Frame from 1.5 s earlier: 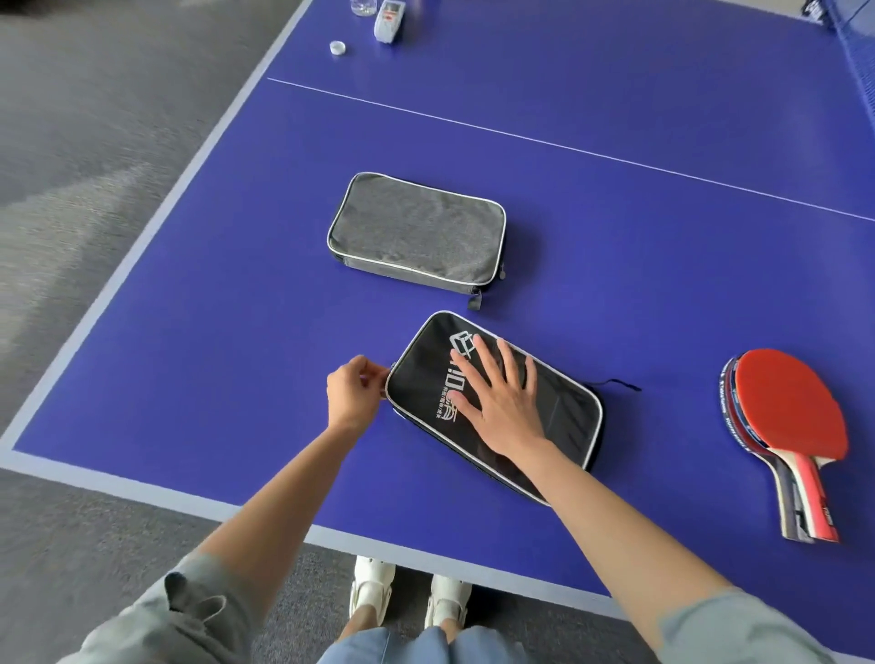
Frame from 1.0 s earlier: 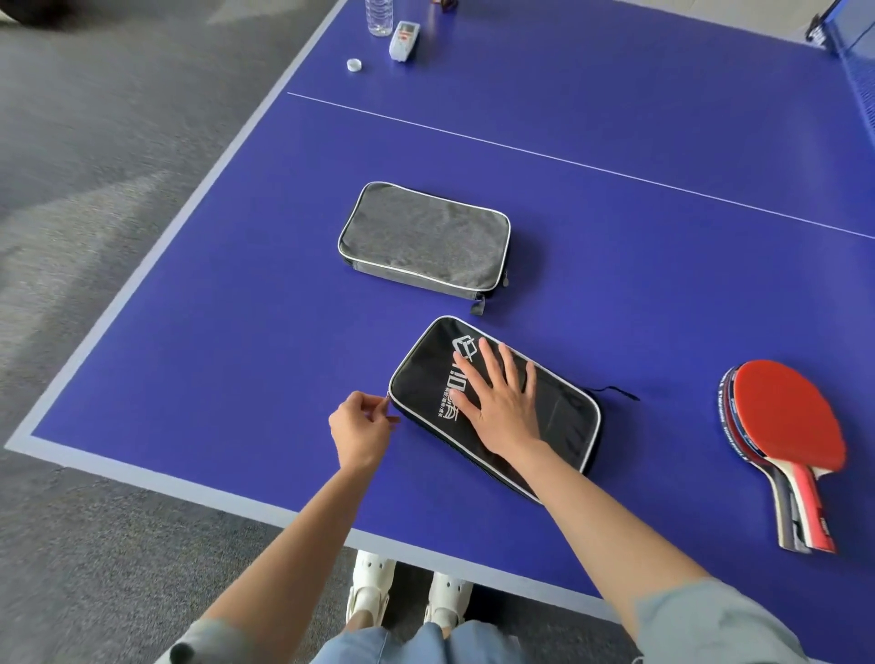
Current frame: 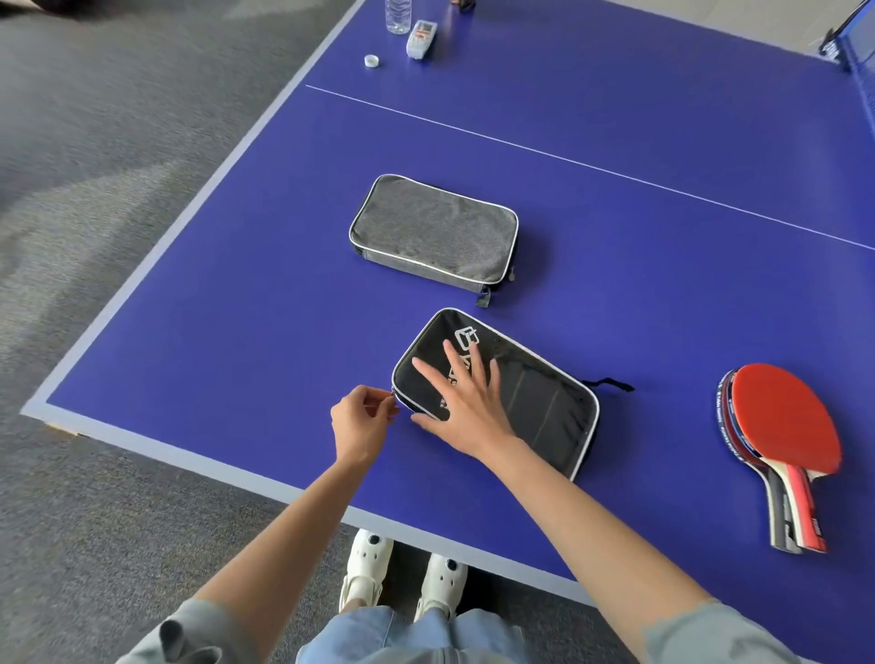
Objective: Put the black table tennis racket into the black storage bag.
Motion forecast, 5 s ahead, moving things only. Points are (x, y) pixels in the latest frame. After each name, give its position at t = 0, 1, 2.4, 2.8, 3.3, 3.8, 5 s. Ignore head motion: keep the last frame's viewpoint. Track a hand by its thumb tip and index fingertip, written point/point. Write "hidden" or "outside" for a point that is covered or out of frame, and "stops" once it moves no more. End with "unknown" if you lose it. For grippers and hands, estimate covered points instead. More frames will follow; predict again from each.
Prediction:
black racket bag with white logo: (495, 397) (500, 397) (530, 401) (520, 406) (511, 409) (510, 424) (524, 413)
left hand: (384, 401)/(388, 402) (409, 413)/(416, 415) (456, 384)/(460, 390) (428, 406)/(439, 410) (430, 413)/(444, 415) (432, 372)/(448, 380) (400, 393)/(406, 398)
right hand: (415, 412)/(418, 358) (463, 402)/(449, 367) (499, 383)/(499, 348) (490, 387)/(485, 351) (468, 385)/(438, 371) (477, 366)/(476, 365) (433, 372)/(437, 373)

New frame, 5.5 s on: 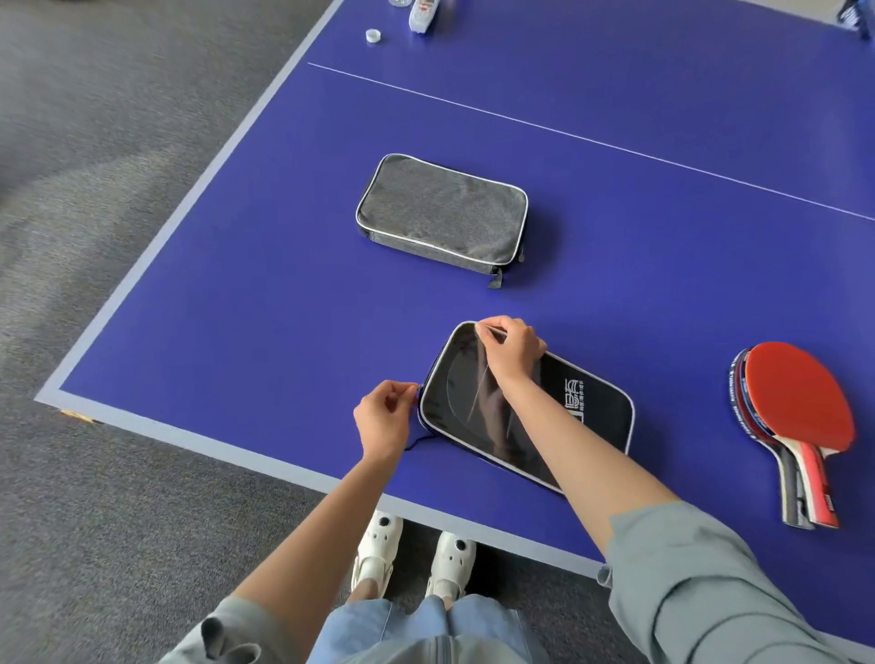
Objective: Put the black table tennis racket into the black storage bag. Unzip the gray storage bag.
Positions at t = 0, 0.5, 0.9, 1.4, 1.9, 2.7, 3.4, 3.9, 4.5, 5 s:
black racket bag with white logo: (526, 409) (533, 414) (531, 413) (445, 370) (397, 336) stops
gray zippered racket bag: (442, 212) (442, 212) (442, 212) (442, 212) (442, 212) (447, 208) (519, 260) (627, 381) (617, 361) (604, 346)
left hand: (408, 389)/(415, 393) (417, 393)/(418, 396) (459, 382)/(441, 368) (371, 363)/(352, 352) (323, 337)/(307, 326) (393, 214)/(379, 189) (464, 262)/(440, 219) (567, 359)/(563, 312) (615, 405)/(568, 364) (644, 441)/(636, 388)
right hand: (484, 323)/(484, 326) (503, 344)/(506, 326) (576, 452)/(628, 442) (507, 405)/(542, 384) (455, 371)/(489, 348) (494, 234)/(527, 221) (572, 299)/(615, 287) (681, 447)/(705, 436) (655, 449)/(680, 423) (637, 442)/(657, 423)

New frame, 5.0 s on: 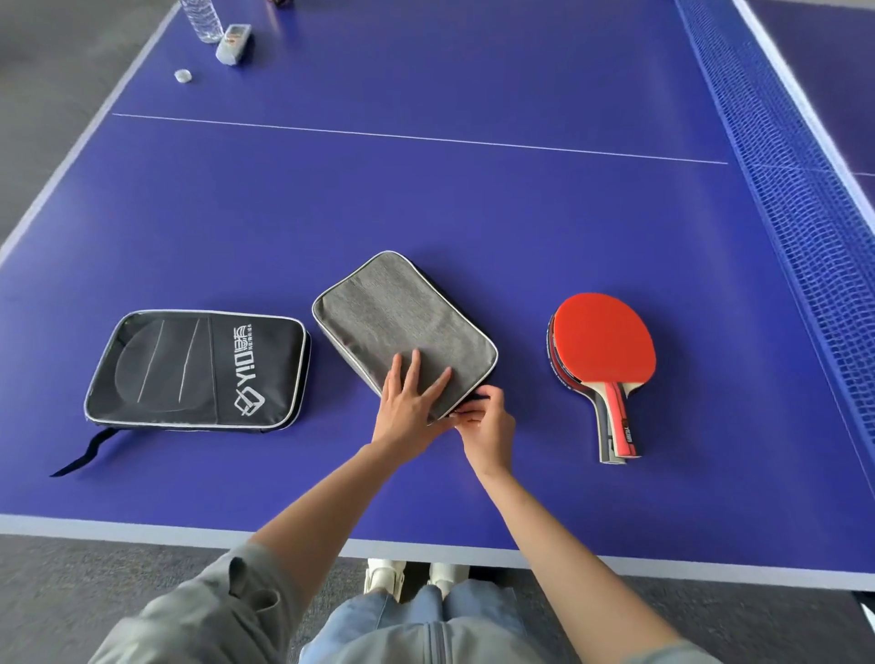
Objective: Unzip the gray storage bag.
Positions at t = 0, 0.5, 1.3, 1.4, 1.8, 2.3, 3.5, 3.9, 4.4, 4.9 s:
gray zippered racket bag: (405, 333) (400, 336) (379, 366) (380, 368) (378, 367) (378, 366) (403, 379) (405, 384) (434, 337) (428, 336)
left hand: (458, 415)/(448, 366) (436, 420)/(439, 379) (448, 399)/(441, 357) (445, 405)/(439, 364) (457, 429)/(441, 371) (433, 444)/(431, 406) (451, 407)/(456, 385) (448, 421)/(457, 385) (473, 425)/(487, 377) (463, 416)/(473, 388)
right hand: (454, 418)/(472, 395) (485, 397)/(492, 374) (447, 445)/(446, 435) (449, 444)/(451, 436) (460, 425)/(459, 421) (472, 397)/(470, 396) (504, 388)/(503, 389) (520, 373)/(512, 368) (492, 422)/(491, 421) (521, 385)/(518, 385)

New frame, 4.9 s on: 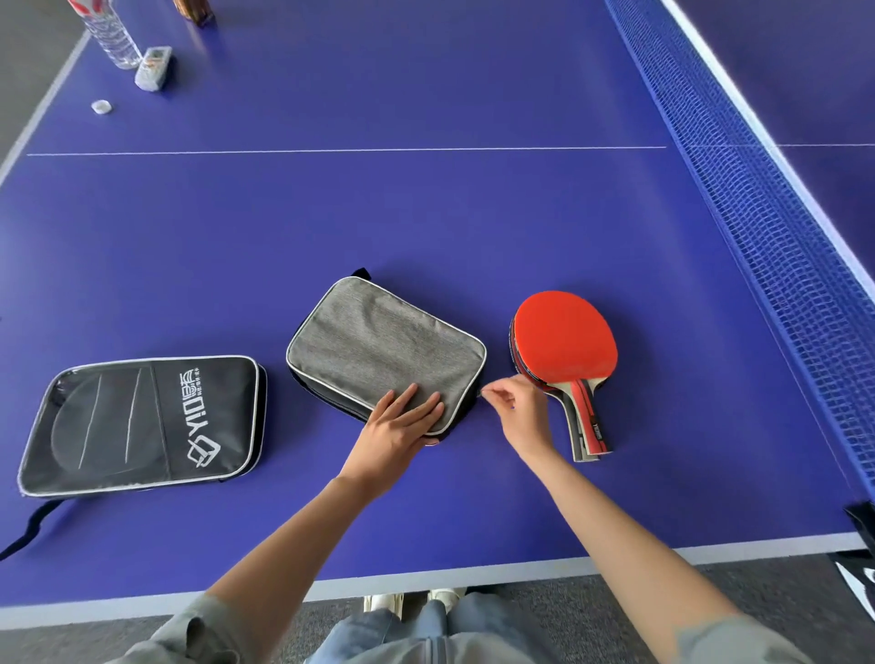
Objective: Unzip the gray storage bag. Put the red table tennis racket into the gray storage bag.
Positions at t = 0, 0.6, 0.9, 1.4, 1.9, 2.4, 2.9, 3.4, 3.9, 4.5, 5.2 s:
gray zippered racket bag: (386, 357) (365, 368) (368, 364) (368, 359) (358, 367) (391, 381) (369, 392) stops
stacked red table tennis rackets: (563, 356) (563, 356) (563, 356) (563, 356) (563, 356) (563, 356) (563, 356) (563, 356) (563, 356) (565, 352) (499, 332)
left hand: (431, 435)/(439, 404) (406, 461)/(407, 421) (343, 443)/(315, 412) (322, 413)/(312, 398) (335, 395)/(288, 355) (279, 402)/(269, 350) (375, 418)/(371, 378) (407, 390)/(409, 354) (454, 348)/(457, 333) (535, 342)/(508, 326) (467, 322)/(441, 300)
right hand: (488, 394)/(484, 394) (412, 391)/(407, 373) (324, 416)/(325, 372) (343, 394)/(344, 375) (377, 315)/(378, 325) (496, 353)/(490, 359) (410, 409)/(423, 363) (416, 414)/(425, 378) (500, 367)/(507, 331) (590, 336)/(605, 316) (523, 322)/(542, 302)

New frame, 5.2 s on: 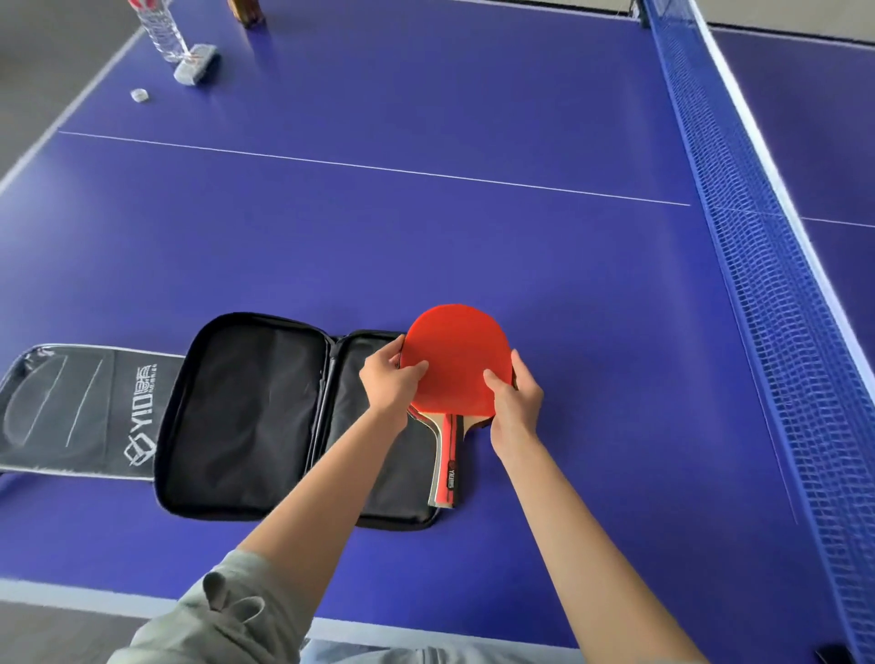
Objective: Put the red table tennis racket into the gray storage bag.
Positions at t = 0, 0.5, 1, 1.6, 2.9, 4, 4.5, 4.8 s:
gray zippered racket bag: (317, 424) (317, 424) (317, 424) (317, 424) (321, 423) (386, 416) (391, 422) (393, 422)
stacked red table tennis rackets: (455, 381) (389, 390) (380, 399) (379, 397) (380, 397) hidden hidden hidden
left hand: (424, 365)/(405, 336) (358, 372)/(343, 347) (349, 375)/(337, 348) (342, 373)/(332, 355) (241, 349)/(219, 315) (403, 341)/(411, 328) (412, 390)/(413, 351) (356, 402)/(329, 367)
right hand: (484, 374)/(512, 354) (415, 384)/(447, 366) (412, 390)/(443, 373) (412, 387)/(441, 369) (351, 394)/(372, 355) (427, 377)/(427, 375) (418, 370)/(422, 337) (393, 384)/(400, 345)

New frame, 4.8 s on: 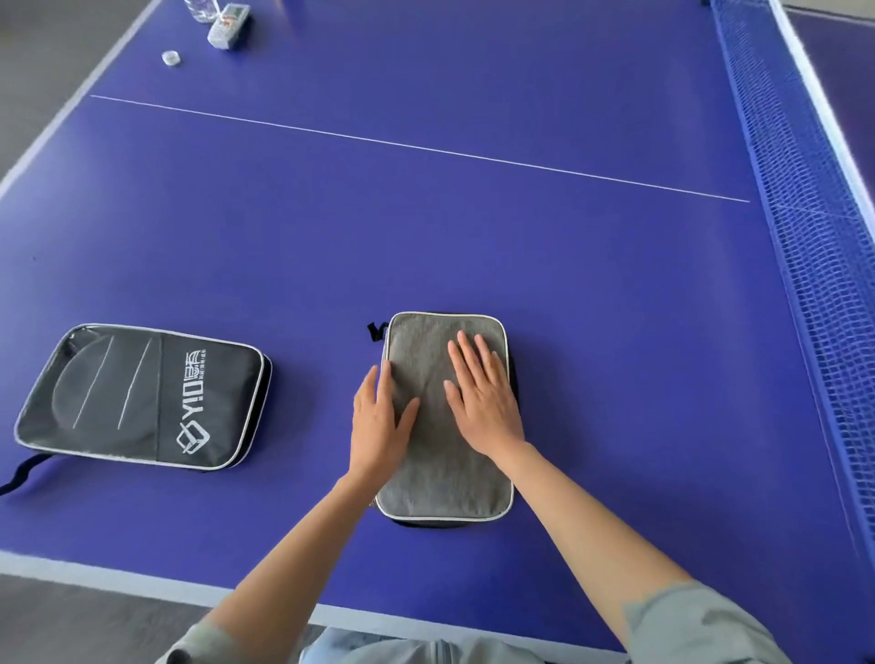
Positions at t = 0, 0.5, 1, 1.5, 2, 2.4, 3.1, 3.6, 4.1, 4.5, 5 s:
gray zippered racket bag: (446, 418) (502, 419) (512, 411) (514, 433) stops
left hand: (413, 397)/(385, 359) (487, 376)/(499, 332) (427, 398)/(414, 373) (421, 365)/(436, 355) (416, 369)/(432, 362) (419, 358)/(425, 363) (425, 361)/(429, 362) (420, 363)/(424, 360) (414, 361)/(422, 359) (378, 404)/(394, 406) (391, 478)/(393, 487)
right hand: (450, 380)/(457, 340) (509, 411)/(550, 385) (466, 404)/(459, 365) (475, 405)/(488, 373) (453, 418)/(458, 379) (455, 417)/(458, 378) stops

